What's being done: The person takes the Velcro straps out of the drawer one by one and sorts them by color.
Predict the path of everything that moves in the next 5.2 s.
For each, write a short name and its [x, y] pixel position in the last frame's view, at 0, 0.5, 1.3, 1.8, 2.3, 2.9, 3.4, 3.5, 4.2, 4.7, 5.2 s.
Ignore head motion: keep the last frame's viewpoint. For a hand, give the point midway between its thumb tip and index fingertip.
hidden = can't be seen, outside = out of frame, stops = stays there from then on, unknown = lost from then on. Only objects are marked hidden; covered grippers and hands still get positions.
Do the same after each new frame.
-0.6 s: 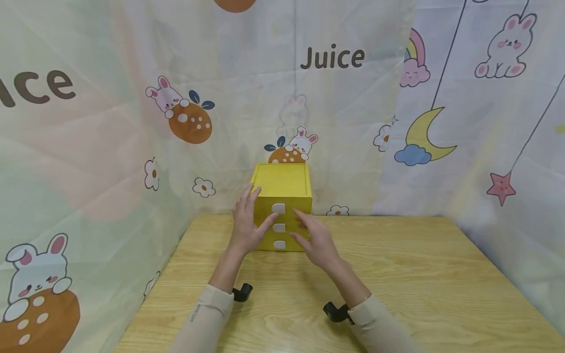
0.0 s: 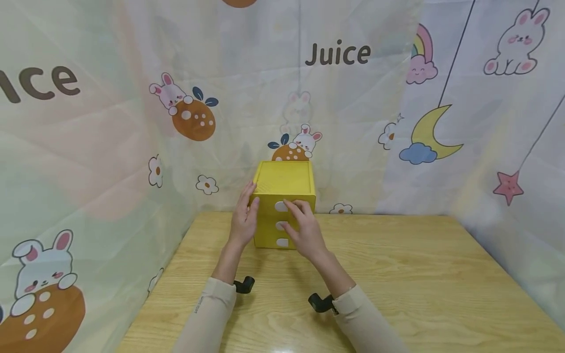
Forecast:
yellow drawer with white handle: [282, 204] [283, 204] [283, 204] [283, 203] [283, 206] [283, 208] [283, 211] [283, 212] [283, 215] [282, 219] [282, 224]
right hand: [283, 213] [282, 209] [284, 206] [285, 205] [285, 208] [285, 212] [286, 215] [287, 215] [286, 220] [286, 225] [286, 234]

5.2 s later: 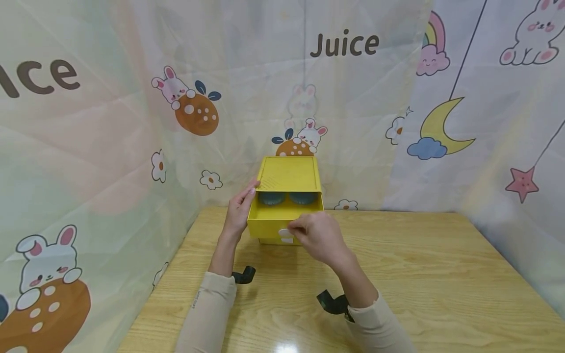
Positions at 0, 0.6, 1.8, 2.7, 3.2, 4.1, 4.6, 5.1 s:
blue Velcro strap roll: [303, 197] [303, 197] [303, 197] [297, 203] [298, 205] [296, 210] [294, 212] [293, 215]
right hand: [289, 232] [288, 245] [286, 204] [296, 214] [297, 213] [291, 221] stops

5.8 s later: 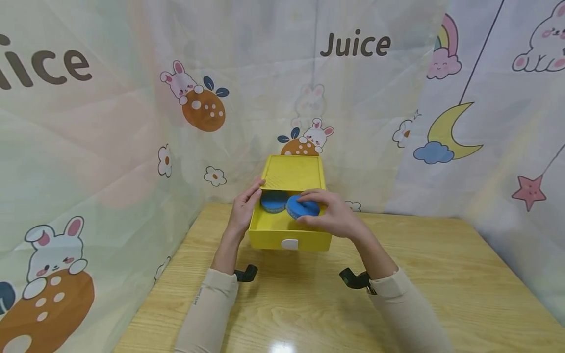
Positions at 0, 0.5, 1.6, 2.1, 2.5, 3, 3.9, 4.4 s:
blue Velcro strap roll: [303, 207] [323, 204] [350, 204] [350, 218] [347, 227] [345, 231] [344, 236] [344, 237]
right hand: [299, 212] [321, 207] [343, 206] [347, 218] [345, 228] [344, 232] [342, 238] [341, 238]

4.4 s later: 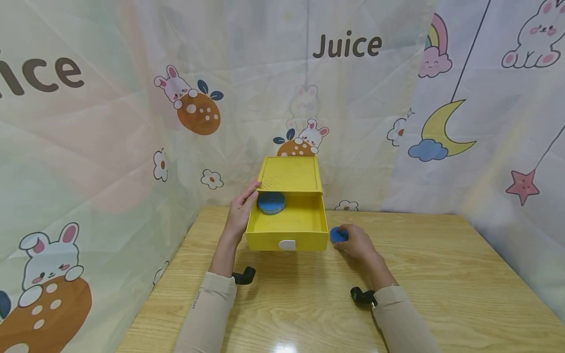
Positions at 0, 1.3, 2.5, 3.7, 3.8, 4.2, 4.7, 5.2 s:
right hand: [338, 238] [333, 202] [305, 202] [284, 211] [283, 212] [279, 212] [274, 211] [275, 215]

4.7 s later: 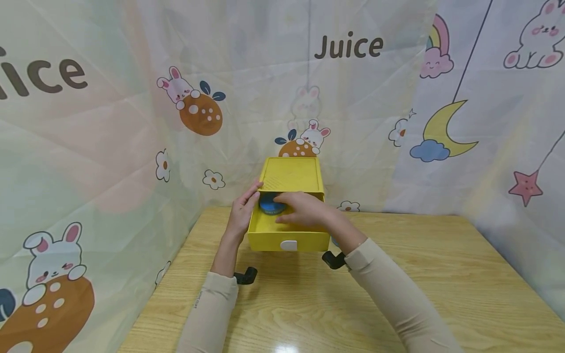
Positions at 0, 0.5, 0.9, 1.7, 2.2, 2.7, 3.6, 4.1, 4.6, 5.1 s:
blue Velcro strap roll: [273, 203] [273, 204] [274, 209] [276, 213] [279, 216] [277, 210] [300, 199] [315, 199] [318, 198] [332, 195]
right hand: [275, 212] [277, 215] [279, 218] [278, 222] [279, 223] [278, 218] [302, 209] [316, 208] [319, 209] [334, 204]

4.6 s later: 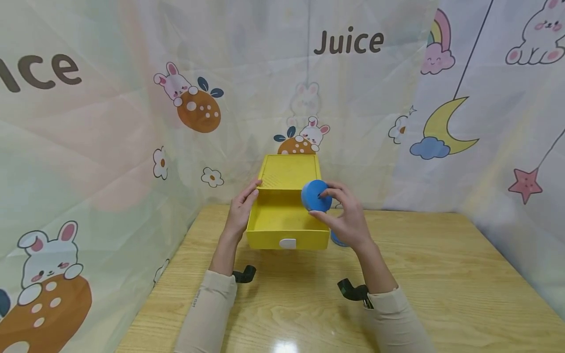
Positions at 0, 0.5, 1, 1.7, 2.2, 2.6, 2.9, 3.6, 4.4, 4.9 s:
blue Velcro strap roll: [317, 196] [331, 193] [344, 197] [354, 212] [362, 223] [367, 228] [367, 231] [366, 233] [364, 238] hidden
right hand: [318, 207] [333, 202] [345, 204] [354, 218] [362, 227] [368, 233] [369, 235] [368, 238] [338, 208] [329, 205]

